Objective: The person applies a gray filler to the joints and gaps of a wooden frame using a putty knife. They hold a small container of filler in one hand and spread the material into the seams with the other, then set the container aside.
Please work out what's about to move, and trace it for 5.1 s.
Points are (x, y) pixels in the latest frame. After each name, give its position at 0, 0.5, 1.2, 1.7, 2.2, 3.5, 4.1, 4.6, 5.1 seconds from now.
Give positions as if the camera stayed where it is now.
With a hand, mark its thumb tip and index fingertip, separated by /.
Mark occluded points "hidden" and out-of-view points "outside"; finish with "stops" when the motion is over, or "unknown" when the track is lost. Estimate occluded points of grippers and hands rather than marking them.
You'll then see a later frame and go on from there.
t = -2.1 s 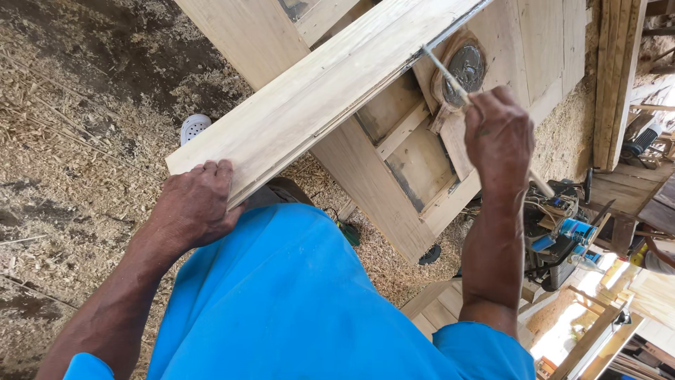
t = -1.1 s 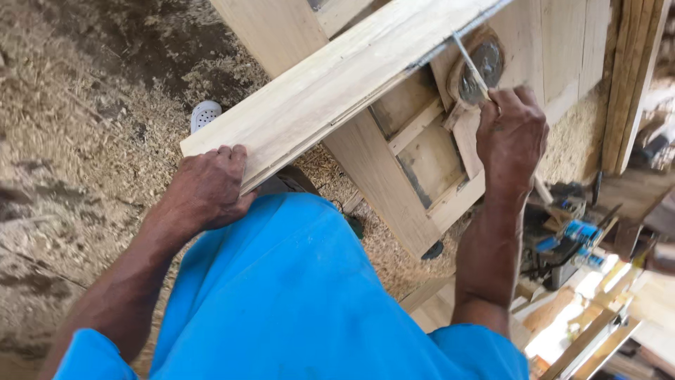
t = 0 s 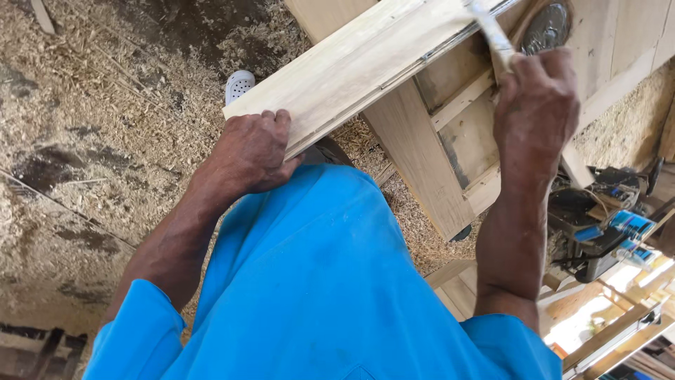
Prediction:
long pale wooden plank: (359, 65) (356, 61) (356, 64) (416, 60) (425, 61) (427, 66) (437, 57) (436, 58) (435, 63)
flat wooden spreader stick: (529, 95) (515, 85) (510, 122) (510, 104) (492, 107) (514, 108) (519, 106) (581, 88) (551, 131)
left hand: (300, 161)/(277, 125) (297, 157)/(270, 132) (258, 138)/(249, 127) (340, 140)/(344, 103) (346, 140)/(369, 108) (337, 167)/(366, 98) (342, 160)/(369, 97) (343, 168)/(371, 100) (346, 170)/(374, 100)
right hand: (514, 74)/(519, 67) (523, 112)/(517, 106) (519, 111)/(511, 114) (510, 104)/(510, 101) (498, 110)/(498, 106) (521, 113)/(520, 98) (522, 106)/(528, 90) (578, 77)/(583, 70) (543, 115)/(547, 113)

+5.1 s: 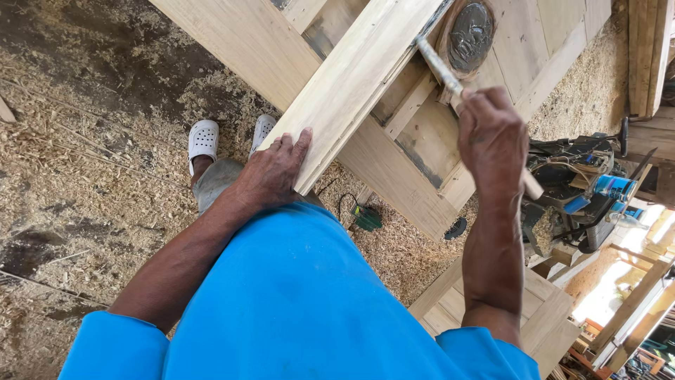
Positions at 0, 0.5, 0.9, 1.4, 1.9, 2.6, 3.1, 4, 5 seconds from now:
long pale wooden plank: (353, 79) (353, 79) (354, 80) (352, 81) (350, 85) (344, 90) (353, 80) (332, 91) (339, 88)
flat wooden spreader stick: (477, 116) (482, 103) (513, 75) (520, 66) (491, 112) (494, 74) (512, 152) (469, 105) (414, 133)
left hand: (299, 198)/(306, 127) (303, 200)/(305, 131) (301, 194)/(307, 126) (292, 194)/(305, 127) (290, 190)/(304, 126) (288, 187)/(303, 125) (294, 182)/(298, 126) (289, 173)/(297, 137) (290, 179)/(297, 125)
right hand: (464, 103)/(469, 100) (461, 86)/(465, 82) (499, 65)/(499, 63) (507, 50)/(503, 46) (469, 103)/(474, 96) (461, 56)/(463, 43) (493, 125)/(492, 119) (473, 94)/(467, 90) (415, 131)/(411, 121)

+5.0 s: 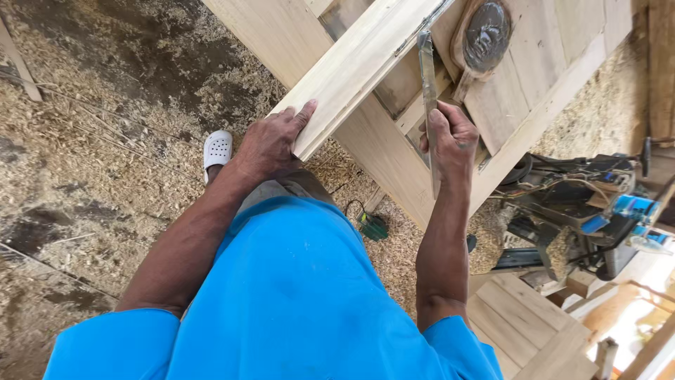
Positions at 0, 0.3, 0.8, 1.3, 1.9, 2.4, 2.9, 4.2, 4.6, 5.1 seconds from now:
long pale wooden plank: (359, 63) (366, 57) (365, 47) (365, 49) (365, 60) (361, 67) (355, 67) (353, 71) (352, 71) (377, 57)
flat wooden spreader stick: (431, 114) (444, 105) (444, 118) (467, 112) (501, 106) (491, 119) (440, 159) (437, 164) (420, 160) (486, 105)
left hand: (302, 155)/(315, 97) (298, 158)/(314, 100) (297, 158)/(309, 96) (297, 154)/(312, 99) (299, 154)/(316, 102) (301, 158)/(317, 105) (301, 166)/(314, 102) (299, 165)/(313, 101) (296, 159)/(310, 98) (320, 123)/(336, 81)
right hand: (434, 110)/(429, 102) (444, 101)/(446, 90) (438, 121)/(444, 104) (459, 104)/(462, 93) (490, 84)/(488, 89) (469, 110)/(468, 106) (421, 153)/(423, 139) (419, 154)/(419, 145) (396, 155)/(399, 141) (488, 116)/(493, 107)

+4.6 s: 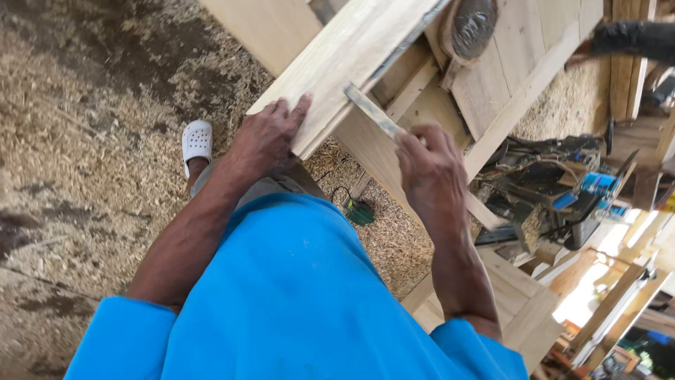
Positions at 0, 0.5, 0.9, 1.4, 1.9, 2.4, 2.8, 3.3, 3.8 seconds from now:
long pale wooden plank: (348, 63) (373, 48) (358, 49) (363, 46) (355, 50) (344, 62) (343, 55) (345, 58) (349, 57)
flat wooden spreader stick: (422, 156) (472, 92) (453, 77) (469, 103) (443, 136) (383, 134) (368, 161) (406, 152) (394, 196)
left hand: (292, 155)/(306, 91) (317, 118)/(334, 75) (308, 117)/(324, 75) (305, 122)/(322, 72) (301, 117)/(315, 69) (301, 119)/(311, 67) (299, 118)/(312, 64) (303, 119)/(316, 66) (307, 123)/(315, 66)
right hand: (398, 151)/(401, 138) (474, 103)/(479, 94) (453, 88)/(452, 82) (468, 92)/(473, 85) (462, 127)/(446, 116) (389, 131)/(381, 119) (369, 166)/(374, 148) (396, 143)/(397, 128) (364, 187)/(360, 163)

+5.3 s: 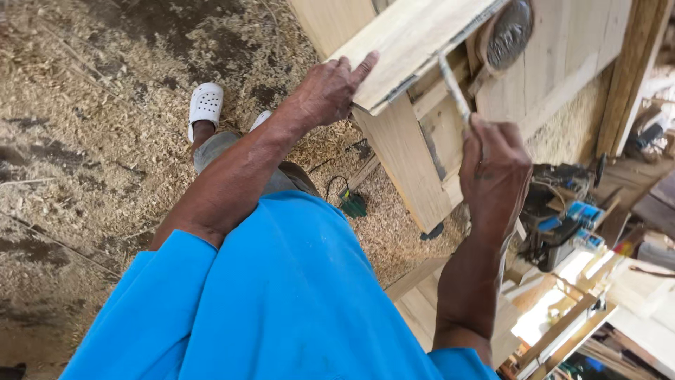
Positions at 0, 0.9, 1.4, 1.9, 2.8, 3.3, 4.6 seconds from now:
long pale wooden plank: (411, 44) (402, 48) (403, 52) (404, 55) (402, 54) (400, 58) (406, 48)
flat wooden spreader stick: (480, 142) (476, 115) (518, 109) (492, 146) (449, 190) (435, 190) (419, 168)
right hand: (470, 129)/(472, 120) (471, 102)/(465, 102) (510, 91)/(514, 87) (473, 128)/(474, 123) (420, 174)/(423, 164) (420, 171)/(422, 167) (418, 171)/(419, 162)

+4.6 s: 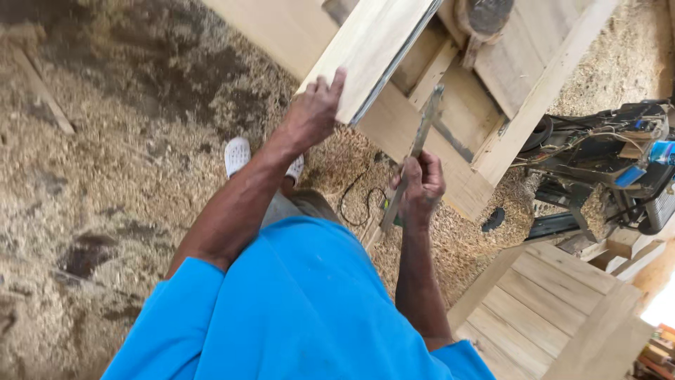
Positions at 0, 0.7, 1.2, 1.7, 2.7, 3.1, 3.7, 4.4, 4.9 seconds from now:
long pale wooden plank: (374, 53) (429, 96) (510, 107) (533, 110) (499, 167) (486, 143) (463, 77) outside outside
flat wooden spreader stick: (412, 158) (433, 193) (487, 208) (543, 224) hidden hidden hidden (582, 95) (578, 91)
wooden paddle tray of gray filler: (486, 13) (486, 13) (486, 13) (486, 13) (486, 13) (486, 13) (486, 13) (486, 13) (460, 23)
left hand: (326, 106)/(340, 66) (413, 131)/(428, 110) (490, 170)/(481, 158) outside (500, 79)/(491, 82) (479, 138)/(466, 125) outside (477, 75)/(468, 30) (424, 76)/(423, 33)
right hand: (411, 161)/(411, 153) (428, 177)/(429, 175) (500, 197)/(496, 191) (530, 206)/(547, 214) (540, 271)/(530, 272) (550, 221)/(542, 220) (576, 170)/(571, 173) (607, 56)/(592, 59) (614, 55)/(601, 63)

